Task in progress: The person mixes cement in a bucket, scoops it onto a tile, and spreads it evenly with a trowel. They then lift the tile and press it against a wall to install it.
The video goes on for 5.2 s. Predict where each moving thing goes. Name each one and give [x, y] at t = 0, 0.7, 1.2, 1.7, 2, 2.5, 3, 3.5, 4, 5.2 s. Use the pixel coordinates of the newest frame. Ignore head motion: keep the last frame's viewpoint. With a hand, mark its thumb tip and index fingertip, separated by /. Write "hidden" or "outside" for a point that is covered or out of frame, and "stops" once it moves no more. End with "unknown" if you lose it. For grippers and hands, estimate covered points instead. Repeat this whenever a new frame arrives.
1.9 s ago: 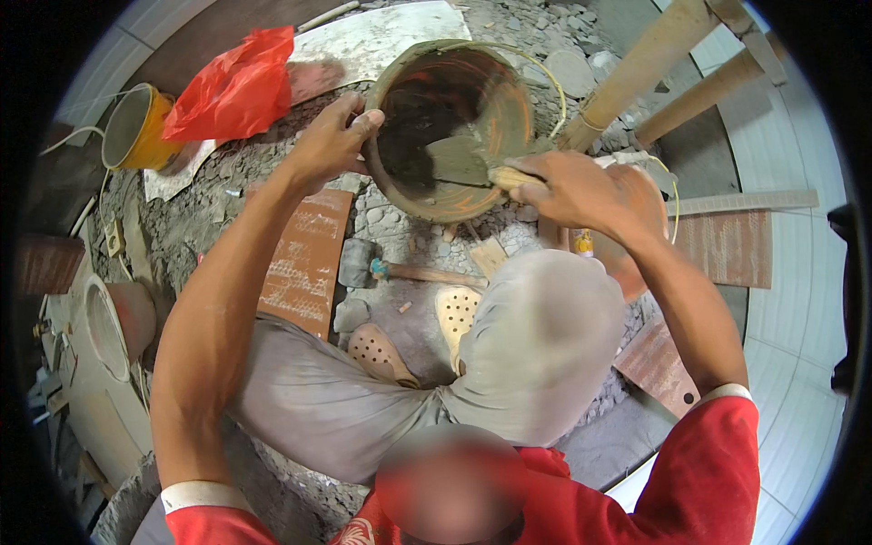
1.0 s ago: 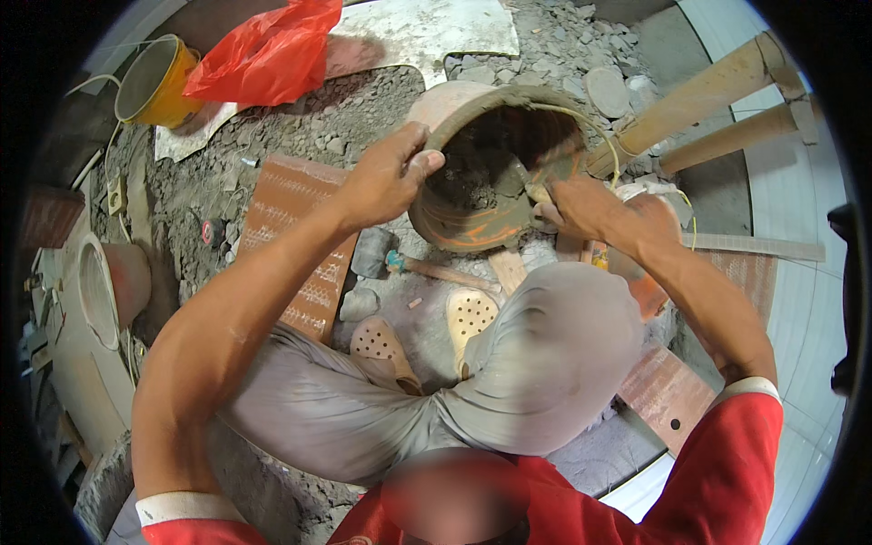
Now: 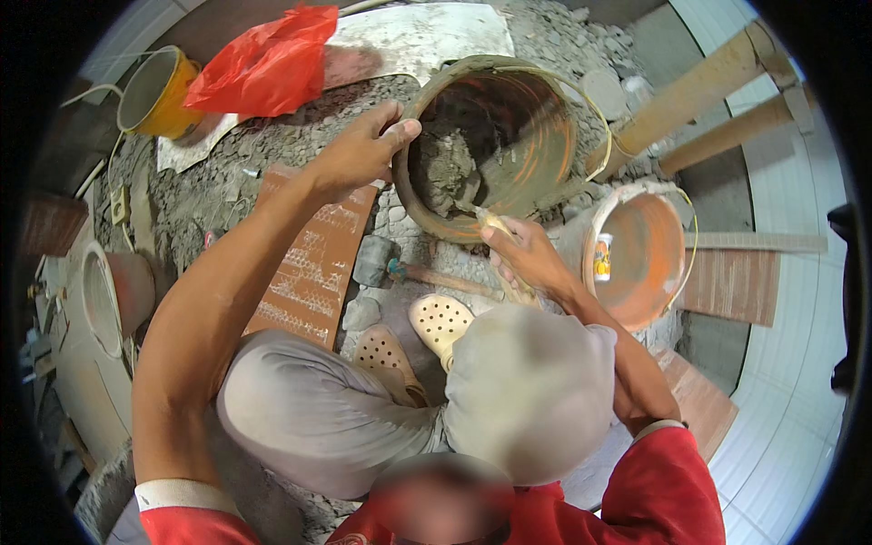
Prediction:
cement-coated mixing bucket: [485, 150] [224, 147] [156, 210] [151, 221] [154, 218] [164, 212] [166, 209] [171, 207] [174, 213] [149, 199]
wooden-handled trowel: [466, 198] [445, 135] [300, 262] [257, 175] [171, 166] [179, 153] [203, 164] [217, 186] [227, 183] [284, 201]
left hand: [419, 128]/[420, 133] [171, 174]/[186, 165] [119, 232]/[128, 228] [146, 244]/[156, 246] [155, 252]/[162, 263] [169, 256]/[174, 263] [173, 249]/[176, 250] [181, 252]/[170, 239] [182, 263]/[175, 248] [126, 289]/[135, 271]
right hand: [487, 229]/[486, 234] [525, 195]/[510, 191] [362, 265]/[345, 239] [323, 204]/[301, 176] [216, 171]/[205, 158] [217, 159]/[204, 152] [240, 171]/[231, 161] [250, 184]/[255, 178] [249, 182]/[258, 170] [360, 210]/[354, 206]

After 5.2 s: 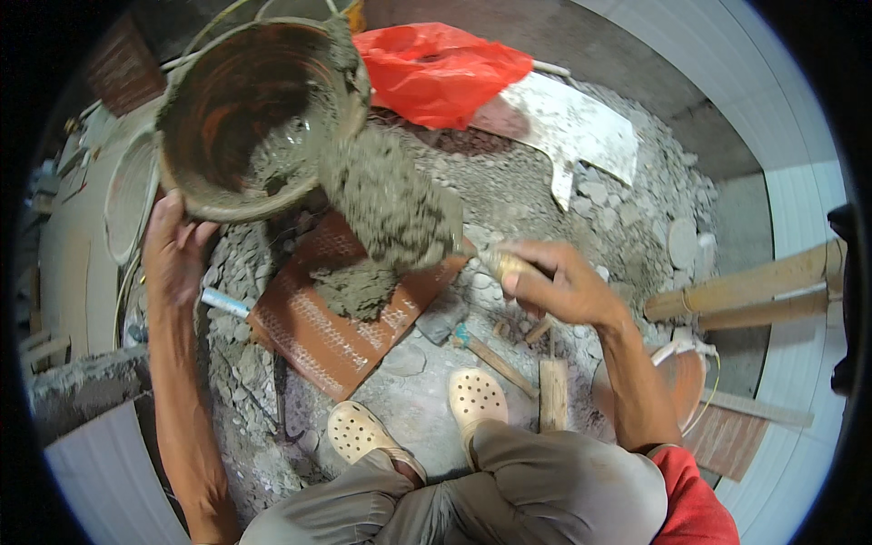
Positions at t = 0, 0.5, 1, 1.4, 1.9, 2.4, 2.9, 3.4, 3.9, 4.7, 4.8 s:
cement-coated mixing bucket: [263, 120] [595, 89] [662, 187] [638, 202] [573, 236] stops
wooden-handled trowel: [422, 225] [438, 309] [486, 319] [410, 235] [401, 232] [411, 260] [420, 246] [382, 235] [409, 286] [369, 327] [366, 324]
left hand: [173, 199]/[193, 185] [336, 8]/[371, 17] [634, 163]/[623, 171] [617, 189]/[600, 187] [220, 268]/[226, 262] [311, 367]/[293, 360] [313, 365]/[298, 360] [314, 365]/[303, 356] [314, 365]/[303, 356] [309, 358]/[301, 354] [308, 358]/[300, 354]
right hand: [506, 283]/[488, 270] [491, 347]/[488, 340] [485, 330]/[475, 320] [465, 310]/[462, 291] [455, 293]/[447, 263] [449, 273]/[457, 257] [445, 252]/[464, 255] [410, 227]/[443, 241] [439, 275]/[456, 303] [389, 332]/[410, 338] [393, 325]/[410, 318]

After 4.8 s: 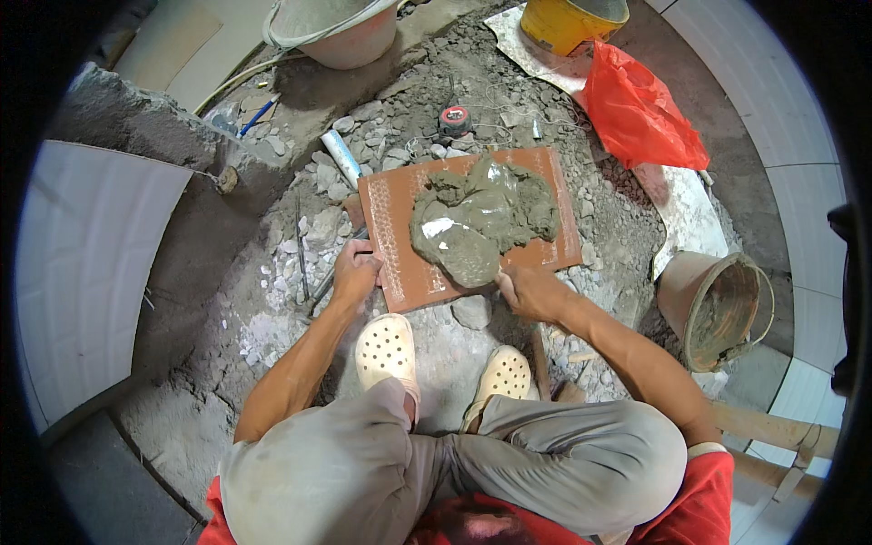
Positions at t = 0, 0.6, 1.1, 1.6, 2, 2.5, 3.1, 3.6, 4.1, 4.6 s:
wooden-handled trowel: [471, 259] [486, 229] [496, 206] [458, 208] [466, 206] [493, 223] [484, 206] [508, 237] [461, 221] [533, 211]
right hand: [499, 275]/[508, 279] [506, 238]/[518, 273] [529, 219]/[539, 211] [486, 216]/[502, 207] [499, 208]/[517, 212] [540, 240]/[550, 227] [519, 221]/[531, 215] [547, 239]/[562, 261] [485, 232]/[510, 255] [560, 224]/[570, 251]

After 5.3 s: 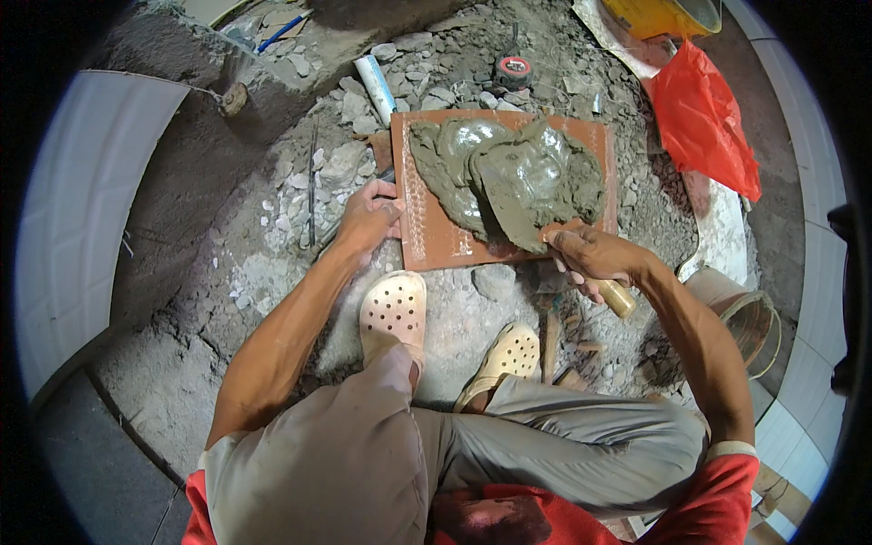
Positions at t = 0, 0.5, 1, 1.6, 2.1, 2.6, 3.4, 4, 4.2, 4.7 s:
wooden-handled trowel: [518, 218] [507, 227] [521, 215] [494, 199] [517, 189] [484, 159] [534, 216] [564, 196] [579, 190] [605, 192]
right hand: [551, 233]/[563, 266] [540, 239]/[560, 266] [569, 229]/[583, 224] [542, 227]/[553, 216] [568, 214]/[581, 207] [523, 175]/[540, 177] [584, 235]/[597, 231] [594, 225]/[605, 227] [601, 218]/[613, 224] [626, 222]/[637, 233]

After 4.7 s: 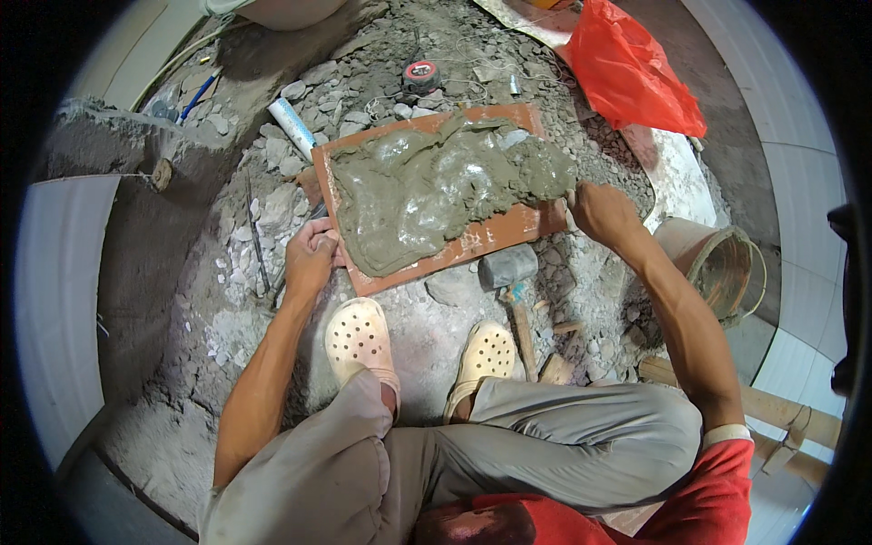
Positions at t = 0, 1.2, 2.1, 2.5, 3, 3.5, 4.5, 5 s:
wooden-handled trowel: [541, 170] [553, 213] [529, 215] [521, 223] [508, 217] [510, 222] [568, 226] [557, 197]
right hand: [570, 195]/[585, 203] [585, 224]/[605, 250] [564, 225]/[592, 251] [561, 231]/[574, 225] [553, 218]/[564, 227] [557, 227]/[571, 225] [587, 253]/[598, 265] [579, 213]/[582, 243]

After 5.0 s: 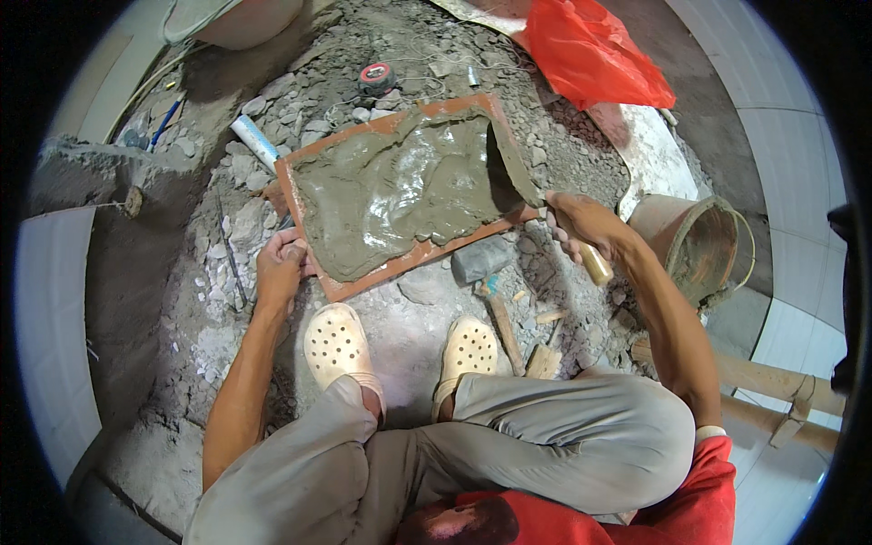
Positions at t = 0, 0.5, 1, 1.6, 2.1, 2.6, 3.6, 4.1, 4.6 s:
cement-coated mixing bucket: [688, 248] [688, 248] [688, 248] [688, 248] [688, 248] [688, 248] [704, 282] [695, 304] [688, 307]
wooden-handled trowel: [523, 184] [455, 166] [442, 233] [439, 171] [467, 211] [739, 303] [684, 297] [704, 316] [652, 318]
left hand: [302, 241]/[305, 232] [305, 241]/[307, 233] [306, 241]/[309, 232] [306, 242]/[307, 234] [303, 245]/[307, 234] [305, 199]/[305, 198] [658, 261]/[665, 239] [649, 296]/[663, 283] [636, 294]/[646, 281]
right hand: [547, 198]/[553, 228] [483, 183]/[508, 215] [497, 244]/[508, 232] [481, 191]/[492, 189] [510, 233]/[528, 248] [744, 358]/[740, 364] [687, 334]/[688, 326] [680, 340]/[684, 335] [638, 341]/[639, 345]

